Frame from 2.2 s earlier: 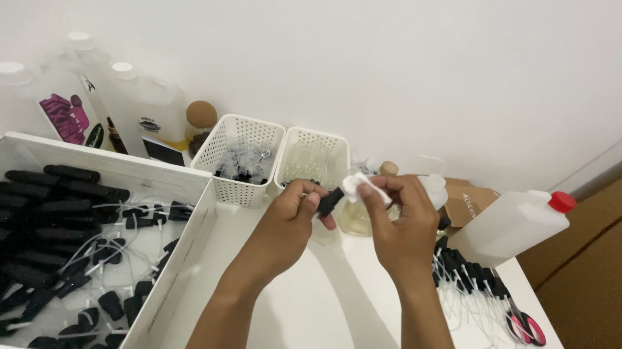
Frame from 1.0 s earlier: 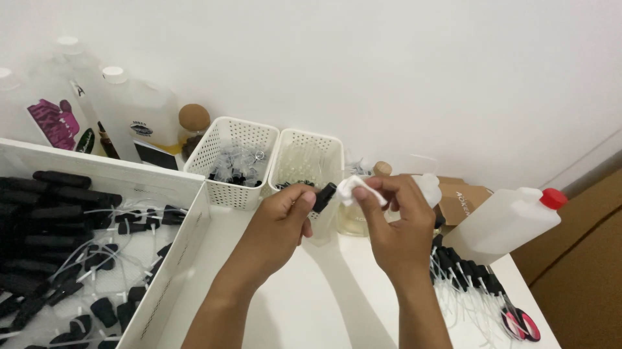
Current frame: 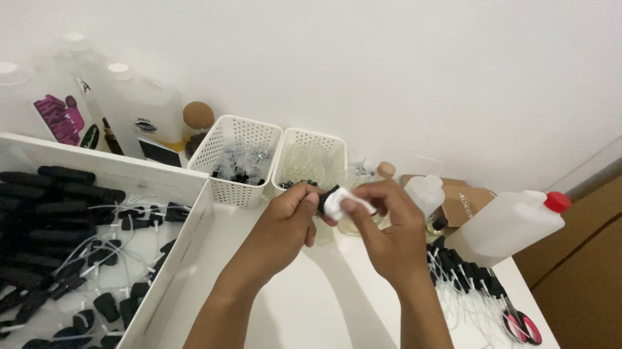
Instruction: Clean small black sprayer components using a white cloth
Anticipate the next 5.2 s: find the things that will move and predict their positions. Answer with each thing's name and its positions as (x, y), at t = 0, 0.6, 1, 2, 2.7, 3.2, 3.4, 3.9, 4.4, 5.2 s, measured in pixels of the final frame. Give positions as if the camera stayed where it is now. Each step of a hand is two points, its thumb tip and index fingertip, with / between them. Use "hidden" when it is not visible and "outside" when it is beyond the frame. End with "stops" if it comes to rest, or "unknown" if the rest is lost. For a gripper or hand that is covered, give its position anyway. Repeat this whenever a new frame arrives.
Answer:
white cloth: (343, 203) (332, 224) (357, 187) (354, 191) (344, 200) (339, 201) (338, 211) (357, 188) (361, 187) (348, 204)
left hand: (314, 195)/(326, 213) (305, 196)/(323, 194) (318, 198)/(332, 203) (309, 194)/(323, 198) (313, 196)/(327, 199) (319, 200)/(332, 197) (310, 197)/(329, 195) (317, 197)/(333, 200) (335, 216)/(334, 203) (339, 213)/(333, 214)
right hand: (347, 204)/(354, 197) (329, 222)/(339, 211) (360, 184)/(368, 184) (358, 193)/(363, 193) (347, 198)/(353, 195) (343, 200)/(348, 196) (337, 208)/(348, 201) (364, 189)/(370, 187) (366, 188)/(371, 188) (355, 201)/(357, 201)

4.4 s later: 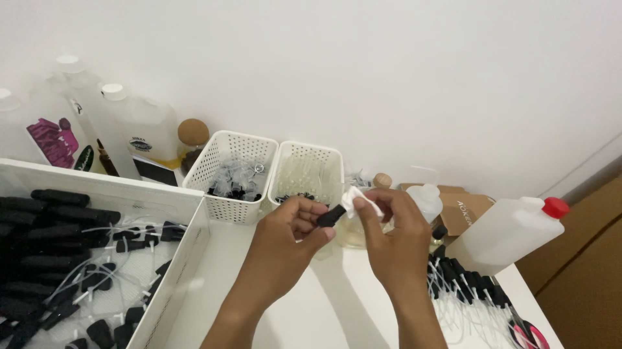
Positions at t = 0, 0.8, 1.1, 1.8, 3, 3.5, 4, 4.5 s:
white cloth: (356, 200) (343, 218) (376, 196) (344, 216) (349, 212) (353, 213) (428, 249) (493, 281)
black sprayer with dip tube: (331, 216) (322, 223) (326, 204) (331, 219) (334, 214) (355, 220) (334, 195) (469, 259)
left hand: (330, 230)/(329, 217) (334, 227)/(328, 228) (319, 213)/(323, 208) (334, 229)/(333, 224) (334, 225)/(337, 209) (337, 221)/(348, 228) (331, 212)/(326, 185) (265, 190)/(270, 184)
right hand: (360, 201)/(366, 200) (350, 214)/(353, 214) (381, 194)/(382, 192) (354, 210)/(336, 204) (360, 209)/(345, 203) (361, 207)/(348, 218) (339, 217)/(335, 225) (474, 269)/(477, 280)

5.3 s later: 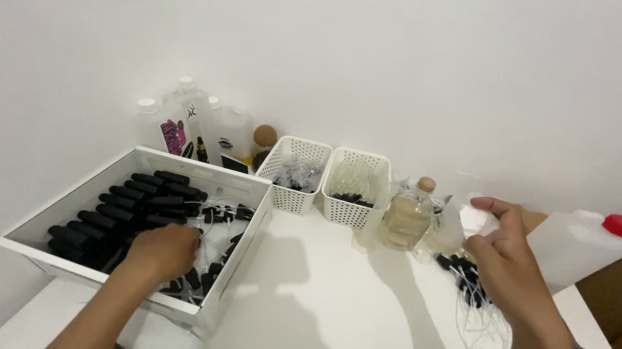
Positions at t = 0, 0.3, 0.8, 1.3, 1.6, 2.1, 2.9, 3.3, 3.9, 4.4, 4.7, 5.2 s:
white cloth: (477, 220) (442, 207) (445, 210) (413, 207) (414, 202) (402, 204) (372, 224) (407, 213) (367, 225) (399, 211) (384, 212) (387, 218)
black sprayer with dip tube: hidden (191, 275) (187, 271) (228, 173) (309, 170) (374, 194) (331, 176) (303, 166) (331, 182) (328, 174) (386, 198) (377, 210)
left hand: (182, 252)/(186, 257) (177, 290)/(200, 274) (182, 272)/(189, 261) (227, 183)/(223, 176) (310, 176)/(309, 166) (376, 199)/(374, 192) (334, 180)/(329, 174) (310, 170)/(298, 171) (341, 181)/(326, 190) (326, 179)/(332, 168) (371, 208)/(385, 198) (364, 208)/(380, 209)
right hand: (474, 240)/(474, 205) (437, 227)/(437, 188) (435, 222)/(440, 189) (422, 204)/(402, 209) (415, 205)/(404, 188) (400, 207)/(398, 196) (369, 219)/(372, 219) (407, 210)/(409, 208) (363, 225)/(366, 224) (400, 211)/(405, 207) (382, 215)/(385, 210) (384, 224)/(390, 216)

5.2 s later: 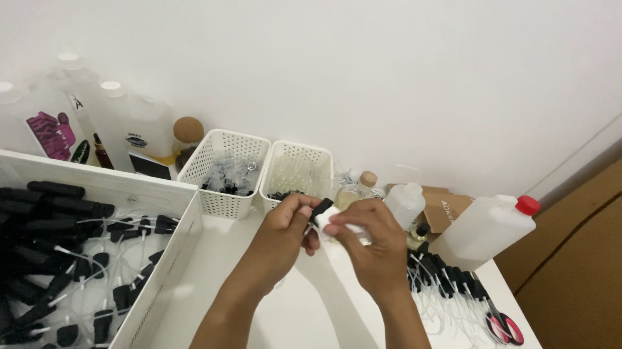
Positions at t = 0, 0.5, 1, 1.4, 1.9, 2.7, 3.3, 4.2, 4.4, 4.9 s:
white cloth: (330, 220) (349, 214) (347, 213) (321, 227) (319, 228) (346, 213) (337, 224) (351, 216) stops
black sprayer with dip tube: (320, 210) (319, 221) (317, 217) (327, 213) (327, 214) (321, 222) (320, 227) (322, 222) (324, 219) (329, 219)
left hand: (305, 209)/(323, 209) (308, 210)/(322, 223) (304, 213)/(310, 218) (305, 214)/(316, 225) (303, 217)/(312, 228) (310, 217)/(312, 226) (323, 226)/(316, 227) (313, 234)/(320, 204) (305, 233)/(321, 204) (321, 220)/(328, 203)
right hand: (328, 226)/(333, 219) (336, 208)/(341, 204) (339, 212)/(343, 210) (318, 230)/(321, 224) (317, 230)/(320, 227) (337, 210)/(343, 210) (332, 224)/(336, 222) (344, 212)/(346, 214) stops

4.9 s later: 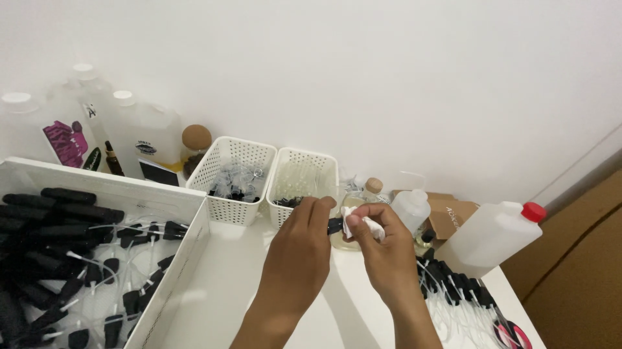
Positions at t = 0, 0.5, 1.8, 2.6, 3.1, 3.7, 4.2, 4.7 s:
white cloth: (359, 222) (346, 225) (353, 220) (349, 225) (364, 212) (342, 228) (336, 212) (346, 227)
left hand: (327, 227)/(334, 209) (324, 232)/(327, 226) (329, 235)/(326, 221) (323, 223)/(333, 248) (339, 231)/(330, 237) (328, 235)/(321, 227) (331, 232)/(326, 222) (323, 232)/(331, 220)
right hand: (351, 215)/(354, 219) (334, 222)/(337, 221) (346, 216)/(347, 217) (346, 223)/(344, 224) (370, 208)/(367, 215) (343, 219)/(344, 205) (350, 216)/(334, 211) (343, 223)/(339, 210)

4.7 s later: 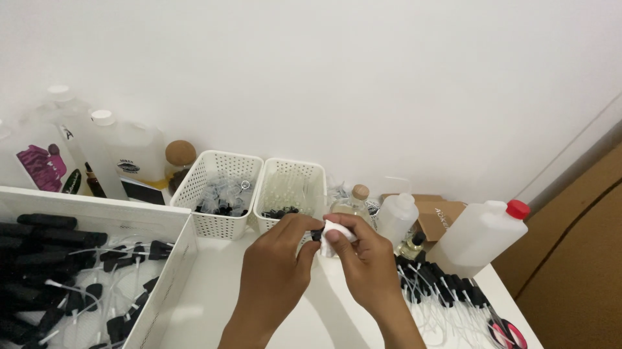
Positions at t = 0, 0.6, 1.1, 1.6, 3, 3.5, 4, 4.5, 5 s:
white cloth: (335, 236) (341, 239) (335, 228) (343, 222) (464, 283) (446, 259) (402, 221) (399, 215) (333, 236)
black sprayer with dip tube: (318, 234) (328, 241) (318, 226) (332, 234) hidden hidden hidden hidden hidden
black sprayer with dip tube: hidden hidden hidden hidden hidden hidden (130, 323) (121, 244) (305, 223)
left hand: (311, 243)/(318, 230) (317, 234)/(319, 259) (320, 235)/(324, 244) (323, 230)/(327, 256) (260, 211)/(270, 208) (163, 251)/(168, 249) (90, 334)/(147, 315) (128, 256)/(132, 246) (311, 232)/(308, 216)
right hand: (332, 232)/(327, 220) (348, 232)/(336, 223) (334, 225)/(326, 208) (350, 217)/(330, 218) (462, 282)/(461, 280) (442, 256)/(445, 254) (397, 215)/(395, 209) (396, 208)/(390, 204) (332, 231)/(320, 218)

